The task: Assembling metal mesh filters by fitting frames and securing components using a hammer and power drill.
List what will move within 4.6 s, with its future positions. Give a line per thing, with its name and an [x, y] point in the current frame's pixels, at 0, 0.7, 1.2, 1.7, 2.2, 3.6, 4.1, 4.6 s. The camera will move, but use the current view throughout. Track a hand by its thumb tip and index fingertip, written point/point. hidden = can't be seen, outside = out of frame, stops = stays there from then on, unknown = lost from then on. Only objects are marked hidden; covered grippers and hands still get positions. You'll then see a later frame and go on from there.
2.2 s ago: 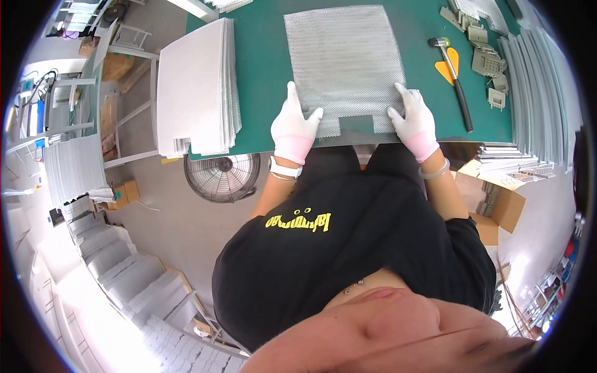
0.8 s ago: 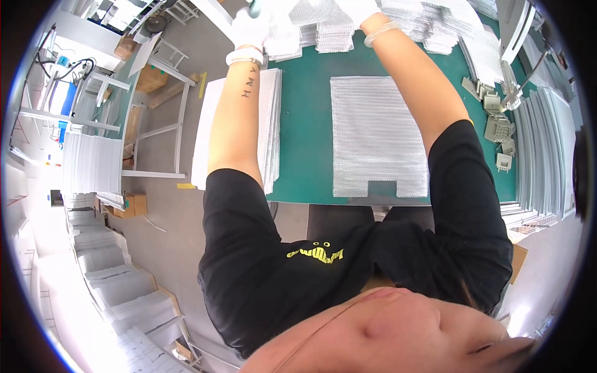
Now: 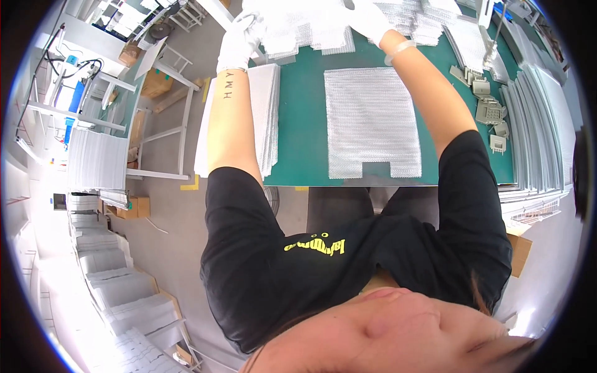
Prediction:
fine notched metal mesh sheet: [303, 21] [371, 138] [374, 121] [372, 121] [373, 119] [378, 117] stops
coarse notched metal mesh sheet: hidden hidden hidden hidden hidden [490, 51] [419, 51] [390, 135]
left hand: [249, 18]/[251, 10] [336, 191]/[318, 164] [340, 157]/[323, 130] [342, 155]/[323, 132] [342, 158]/[323, 135] [363, 142]/[359, 108] [431, 96]/[420, 68] [352, 182]/[323, 146]
right hand: [338, 7]/outside [416, 189]/[423, 165] [416, 160]/[422, 138] [410, 159]/[417, 139] [411, 160]/[416, 140] [505, 29]/[516, 43] [431, 119]/[470, 92] [426, 179]/[448, 140]

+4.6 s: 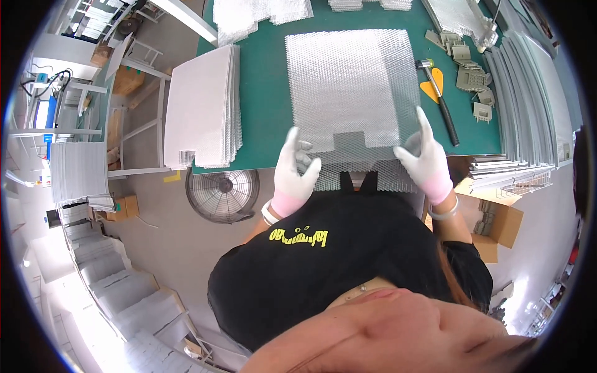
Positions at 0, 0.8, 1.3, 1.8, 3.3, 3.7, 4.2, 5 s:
stack of notched metal mesh sheets: [343, 90] [343, 90] [343, 90] [343, 90] [343, 109] [345, 111] [342, 111] [354, 118]
coarse notched metal mesh sheet: [354, 107] [341, 92] [339, 92] [337, 92] [344, 107] [345, 109] [342, 110] [354, 117]
gray plastic filter latch: hidden hidden hidden hidden [359, 175] [357, 171] [355, 177] [387, 170]
left hand: [318, 161]/[283, 126] [320, 125]/[300, 101] [317, 127]/[298, 105] [312, 125]/[292, 101] [335, 170]/[339, 167] [339, 169]/[346, 169] [345, 172]/[352, 176] [377, 148]/[386, 120]
right hand: [400, 150]/[421, 108] [379, 110]/[394, 80] [376, 111]/[388, 87] [400, 88]/[403, 69] [364, 173]/[357, 170] [361, 172]/[356, 174] [380, 161]/[376, 169] [397, 164]/[384, 162]

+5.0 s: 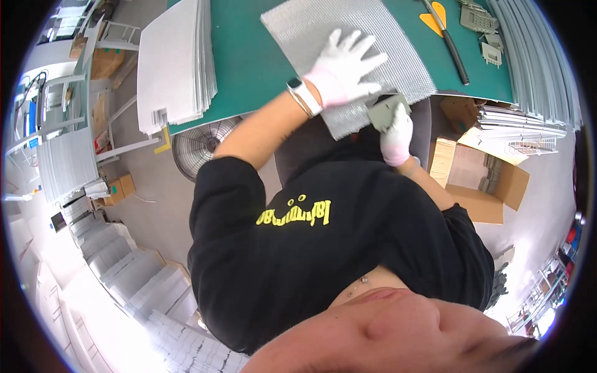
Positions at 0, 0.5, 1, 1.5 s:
stack of notched metal mesh sheets: [347, 54] [352, 72] [349, 55] [349, 55]
coarse notched metal mesh sheet: [347, 54] [352, 72] [349, 55] [349, 55]
gray plastic filter latch: [388, 112] [397, 124] [373, 107] [373, 107]
left hand: [376, 85]/[384, 54] [389, 109]/[392, 74] [290, 23]/[274, 9] [296, 32]/[274, 13]
right hand: [399, 105]/[384, 103] [407, 107]/[401, 105] [388, 135]/[378, 134] [441, 80]/[456, 68]

